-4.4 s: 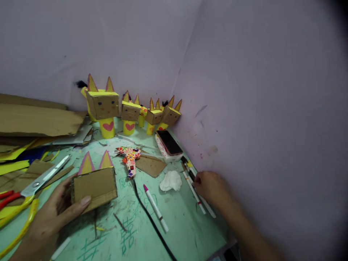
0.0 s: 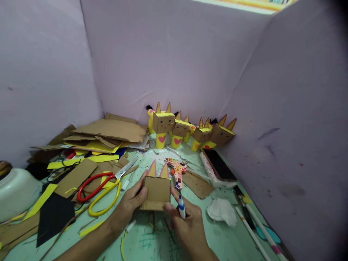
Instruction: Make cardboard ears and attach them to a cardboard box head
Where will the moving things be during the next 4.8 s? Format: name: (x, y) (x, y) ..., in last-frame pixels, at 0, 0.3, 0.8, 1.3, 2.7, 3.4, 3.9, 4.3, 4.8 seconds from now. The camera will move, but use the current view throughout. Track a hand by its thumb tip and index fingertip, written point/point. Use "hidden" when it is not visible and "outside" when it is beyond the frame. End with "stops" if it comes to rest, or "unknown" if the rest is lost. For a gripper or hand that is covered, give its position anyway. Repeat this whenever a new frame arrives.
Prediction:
cardboard box head with ears: (157, 192) (158, 192) (156, 193) (159, 192) (149, 185) (147, 183) (144, 170) (143, 168) (164, 200)
white marker with blue tip: (182, 207) (186, 202) (184, 205) (184, 201) (168, 171) (167, 171) (166, 185) (173, 181) (190, 199)
left hand: (147, 184)/(147, 171) (152, 190)/(149, 169) (149, 187)/(152, 171) (151, 197)/(152, 171) (151, 195)/(144, 171) (150, 189)/(140, 168) (141, 182)/(138, 170) (137, 172)/(131, 157) (155, 199)/(156, 181)
right hand: (168, 201)/(168, 186) (171, 197)/(170, 183) (169, 201)/(170, 186) (168, 201)/(169, 187) (159, 181)/(154, 180) (160, 180)/(157, 186) (156, 183)/(157, 187) (170, 171)/(172, 181) (170, 225)/(185, 195)

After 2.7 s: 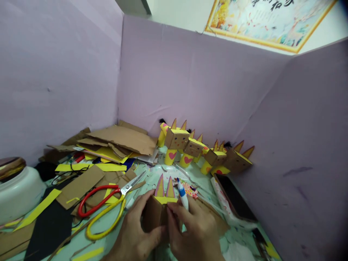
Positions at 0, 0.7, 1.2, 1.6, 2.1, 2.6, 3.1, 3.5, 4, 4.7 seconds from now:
cardboard box head with ears: (160, 211) (159, 208) (158, 192) (156, 188) (178, 235) (173, 233) (174, 236) stops
white marker with blue tip: (184, 198) (183, 198) (182, 217) (197, 217) (212, 243) (206, 245) (201, 248) stops
left hand: (162, 224)/(154, 190) (160, 216)/(153, 188) (152, 204)/(153, 191) (151, 193)/(144, 172) (168, 232)/(167, 206) (164, 222)/(164, 200) (163, 222)/(162, 203) (164, 227)/(167, 202) (163, 218)/(165, 203) (163, 220)/(165, 203)
right hand: (173, 209)/(167, 206) (175, 208)/(170, 215) (171, 211)/(171, 217) (195, 203)/(194, 216) outside/(205, 235) unknown

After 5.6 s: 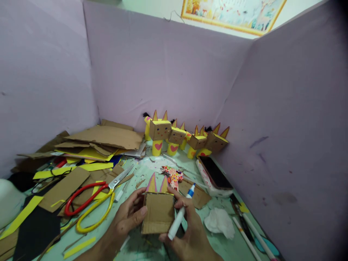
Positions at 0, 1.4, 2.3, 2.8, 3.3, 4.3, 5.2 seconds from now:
white marker with blue tip: (181, 214) (230, 212) (185, 218) hidden hidden (185, 208) (180, 207)
left hand: (146, 205)/(149, 189) (149, 212)/(151, 190) (150, 212)/(154, 189) (148, 221)/(155, 187) (149, 216)/(153, 189) stops
right hand: (162, 236)/(175, 210) (223, 197)/(207, 192) (165, 208)/(165, 212) unknown

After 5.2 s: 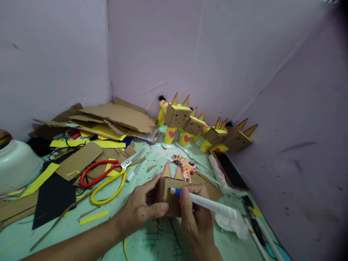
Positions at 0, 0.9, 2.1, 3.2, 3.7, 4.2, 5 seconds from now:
white marker with blue tip: (203, 202) (202, 203) (203, 202) (203, 201) (230, 210) (227, 210) (226, 210)
right hand: (185, 189)/(182, 198) (183, 189)/(180, 197) (184, 188)/(180, 196) (185, 190)/(182, 197) (211, 192)/(205, 201) (207, 192)/(202, 201) (204, 192)/(200, 202)

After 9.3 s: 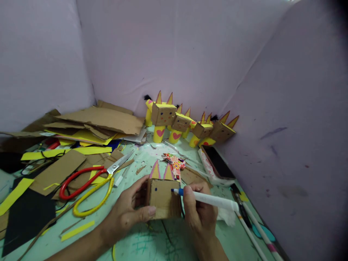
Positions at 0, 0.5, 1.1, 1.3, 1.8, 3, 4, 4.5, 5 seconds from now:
white marker with blue tip: (206, 199) (206, 198) (206, 197) (206, 197) (210, 202) (209, 202) (208, 202) (207, 201) (216, 202)

